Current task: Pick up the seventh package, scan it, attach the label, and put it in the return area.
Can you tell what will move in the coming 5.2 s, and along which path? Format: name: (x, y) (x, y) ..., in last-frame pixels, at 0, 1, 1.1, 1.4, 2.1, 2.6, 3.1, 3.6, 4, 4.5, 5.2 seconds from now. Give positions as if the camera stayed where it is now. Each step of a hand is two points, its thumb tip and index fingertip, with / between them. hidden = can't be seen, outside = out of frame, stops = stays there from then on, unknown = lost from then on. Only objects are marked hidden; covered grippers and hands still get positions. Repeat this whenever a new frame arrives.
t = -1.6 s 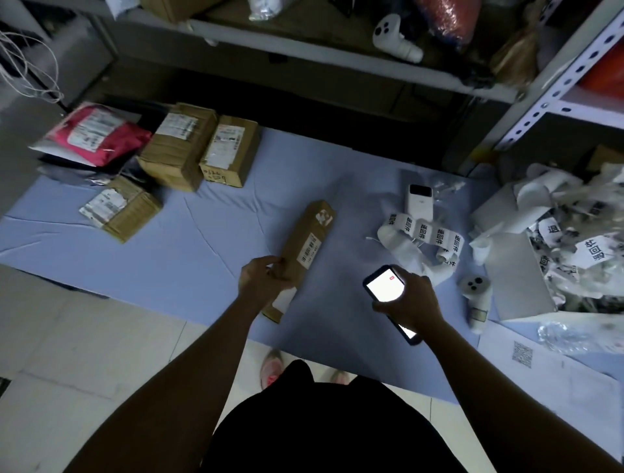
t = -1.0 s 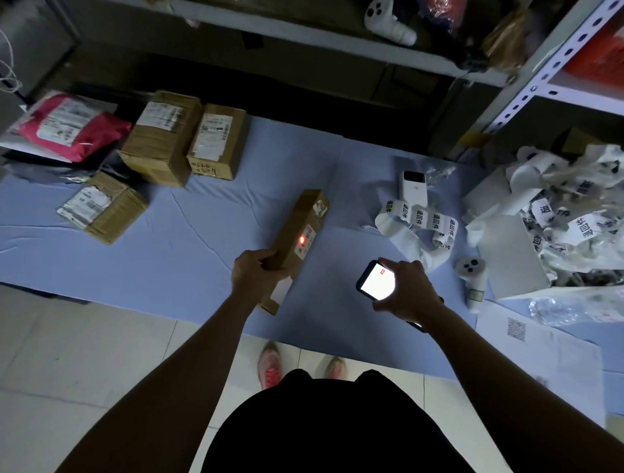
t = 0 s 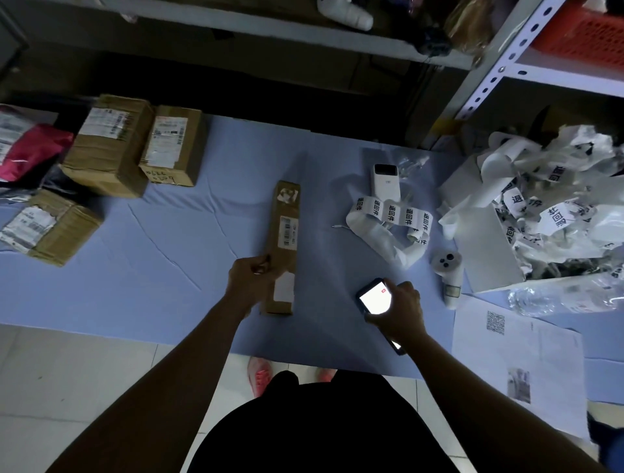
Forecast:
long narrow cardboard box: (283, 248) (294, 239) (286, 238) stops
black handheld phone scanner: (385, 312) (394, 322) stops
white strip of return labels: (390, 221) (383, 228) (379, 233) (382, 245) (358, 245) (364, 240) (359, 245) (359, 258) (362, 260) (365, 254) (375, 241)
left hand: (285, 268)/(277, 259) (299, 242)/(292, 230) (300, 246)/(297, 240) (310, 264)/(309, 255) (353, 226)/(355, 222) (359, 235)/(358, 230) (353, 239)/(353, 233) (357, 242)/(364, 229) (374, 242)/(374, 224) (372, 241)/(389, 235) (377, 239)/(376, 227)
right hand: (362, 317)/(382, 284) (358, 275)/(380, 265) (362, 274)/(376, 267) (362, 276)/(365, 265) (353, 262)/(363, 241) (362, 242)/(366, 229) (362, 245)/(362, 231) (370, 251)/(363, 231) (371, 249)/(370, 232) (375, 247)/(385, 243) (390, 251)/(401, 249)

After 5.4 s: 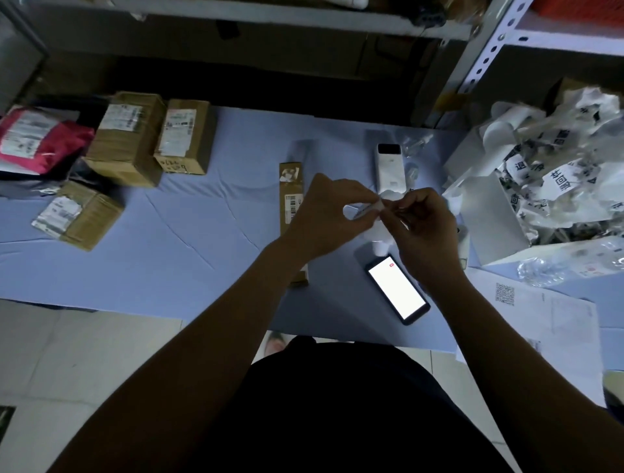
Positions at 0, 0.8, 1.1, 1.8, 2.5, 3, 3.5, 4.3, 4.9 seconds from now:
long narrow cardboard box: (288, 219) (288, 219) (288, 219) (288, 219) (288, 219) (288, 219) (288, 219) (288, 219) (269, 220)
white strip of return labels: (378, 220) (386, 227) (397, 218) (395, 215) (393, 219) (387, 213) stops
white return sticker: hidden hidden hidden hidden (437, 218) (343, 208) (295, 249) (294, 240) (270, 237)
left hand: (376, 207)/(374, 196) (383, 215)/(371, 182) (387, 215)/(377, 177) (403, 221)/(404, 201) (384, 227)/(385, 221) (334, 203)/(337, 206) (284, 245)/(284, 242) (283, 233)/(278, 231) (259, 245)/(259, 233)
right hand: (384, 213)/(399, 210) (403, 214)/(424, 217) (419, 220)/(432, 213) (408, 220)/(406, 211) (451, 218)/(446, 232) (345, 225)/(345, 215) (300, 247)/(309, 235) (305, 237)/(307, 239) (282, 242)/(280, 238)

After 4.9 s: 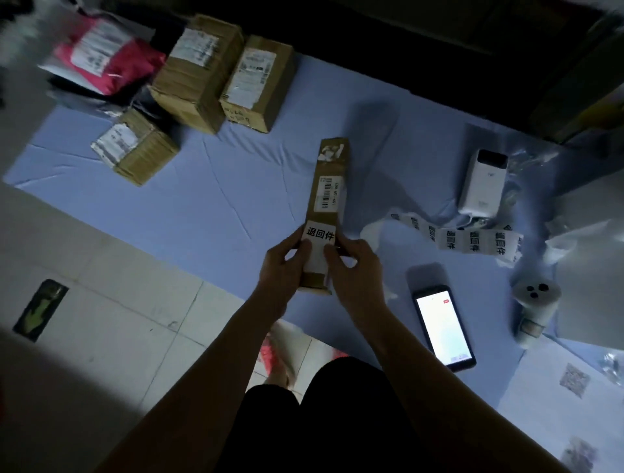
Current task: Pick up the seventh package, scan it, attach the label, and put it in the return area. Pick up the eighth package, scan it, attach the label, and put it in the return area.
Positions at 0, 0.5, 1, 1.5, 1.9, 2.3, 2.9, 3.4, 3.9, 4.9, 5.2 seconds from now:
long narrow cardboard box: (325, 215) outside outside outside (14, 107) (91, 141) (107, 156) stops
small taped cardboard box: (135, 146) (135, 146) (135, 146) (135, 146) (135, 146) (135, 146) (135, 146) (135, 146) (135, 146) (137, 145) (181, 169)
white return sticker: (320, 234) outside outside outside outside (77, 147) (72, 146) hidden hidden hidden hidden
left hand: (305, 240)/(309, 224) outside outside outside outside (68, 157)/(78, 147) (70, 149)/(76, 141) outside outside (111, 153)/(116, 149) (154, 177)/(166, 167)
right hand: (331, 244)/(330, 237) (8, 222)/(8, 205) outside outside outside/(4, 118) (73, 155)/(82, 151) (78, 151)/(87, 148) outside outside (118, 153)/(137, 145) (162, 182)/(177, 161)

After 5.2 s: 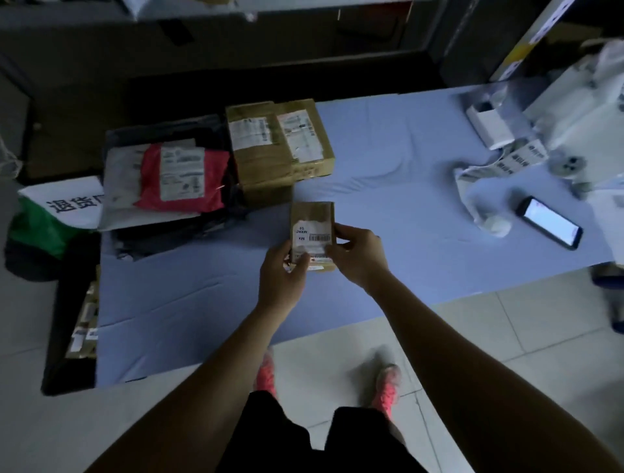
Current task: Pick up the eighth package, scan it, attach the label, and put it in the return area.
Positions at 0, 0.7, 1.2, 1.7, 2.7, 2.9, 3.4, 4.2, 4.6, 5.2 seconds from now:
black handheld phone scanner: (550, 222) (550, 222) (553, 214) (577, 210) outside outside outside outside outside outside
white strip of return labels: (487, 173) (487, 173) (487, 173) (487, 173) (487, 173) (487, 173) (487, 173) (487, 173) (489, 176) (530, 173)
small taped cardboard box: (313, 235) (449, 218) (470, 213) (474, 218) (446, 210) (445, 210) (442, 199) (471, 197) (486, 191) (493, 181)
left hand: (304, 254)/(302, 241) (463, 236)/(441, 218) (495, 233)/(450, 203) (490, 245)/(459, 221) (455, 234)/(425, 210) (453, 234)/(423, 210) (448, 225)/(420, 201) (475, 212)/(437, 211) (472, 215)/(455, 203) (536, 167)/(520, 154)
right hand: (331, 247)/(324, 225) (476, 224)/(463, 213) (522, 228)/(526, 194) (538, 223)/(538, 197) (549, 239)/(522, 196) (552, 240)/(528, 197) (553, 233)/(530, 189) (531, 226)/(530, 188) (495, 217)/(486, 202) (535, 211)/(535, 207)

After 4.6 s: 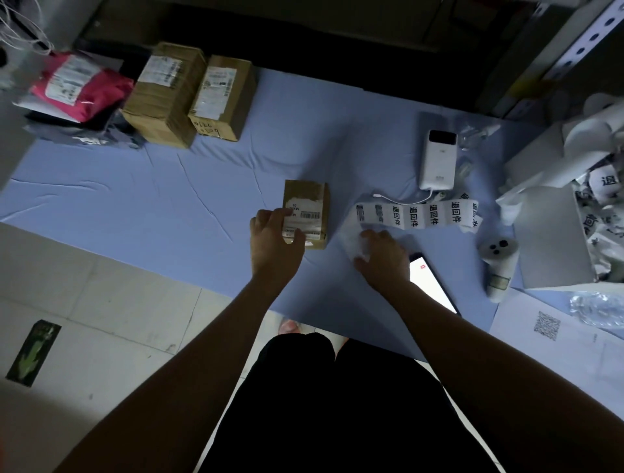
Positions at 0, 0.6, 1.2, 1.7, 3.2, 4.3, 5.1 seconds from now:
white strip of return labels: (395, 216) (402, 226) (383, 223) (390, 228) (402, 215) (418, 203) (418, 203)
small taped cardboard box: (306, 213) (291, 199) (291, 199) (291, 199) (291, 199) (291, 199) (300, 200)
white return sticker: hidden hidden hidden hidden (365, 168) (306, 191) (308, 194)
left hand: (295, 232)/(287, 213) (367, 211)/(367, 191) (382, 195)/(388, 170) (387, 198)/(394, 199) (351, 164)/(353, 164) (291, 179)/(290, 184) (287, 199)/(286, 192)
right hand: (355, 256)/(362, 238) (354, 261)/(362, 258) (393, 202)/(399, 187) (395, 212)/(393, 206) (401, 225)/(419, 205) (314, 190)/(320, 186) (322, 195)/(326, 196)

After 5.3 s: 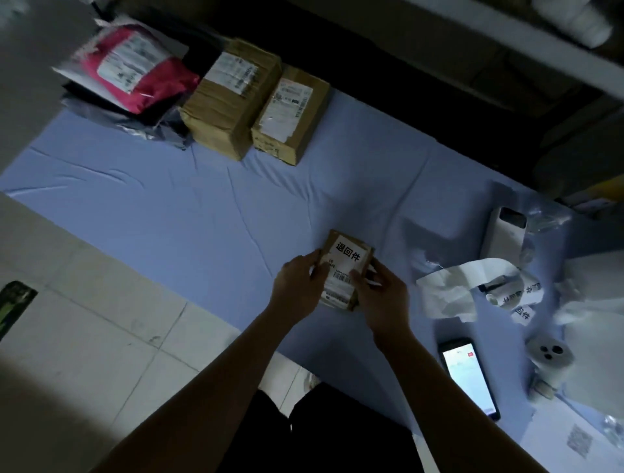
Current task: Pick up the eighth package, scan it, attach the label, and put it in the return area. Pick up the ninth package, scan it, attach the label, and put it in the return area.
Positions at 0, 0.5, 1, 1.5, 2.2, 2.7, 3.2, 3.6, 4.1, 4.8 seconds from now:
small taped cardboard box: (343, 270) outside outside outside (111, 140) stops
white return sticker: (348, 252) (33, 195) outside outside (120, 136) (89, 114) hidden hidden hidden hidden
left hand: (325, 262)/(328, 258) outside/(16, 210) outside outside (102, 144)/(112, 136) (73, 111)/(81, 96) outside outside outside (215, 89)/(216, 64)
right hand: (354, 272)/(360, 256) (38, 230)/(34, 201) outside outside (109, 147)/(126, 141) (87, 129)/(98, 120) outside outside outside/(45, 134) (222, 101)/(259, 97)

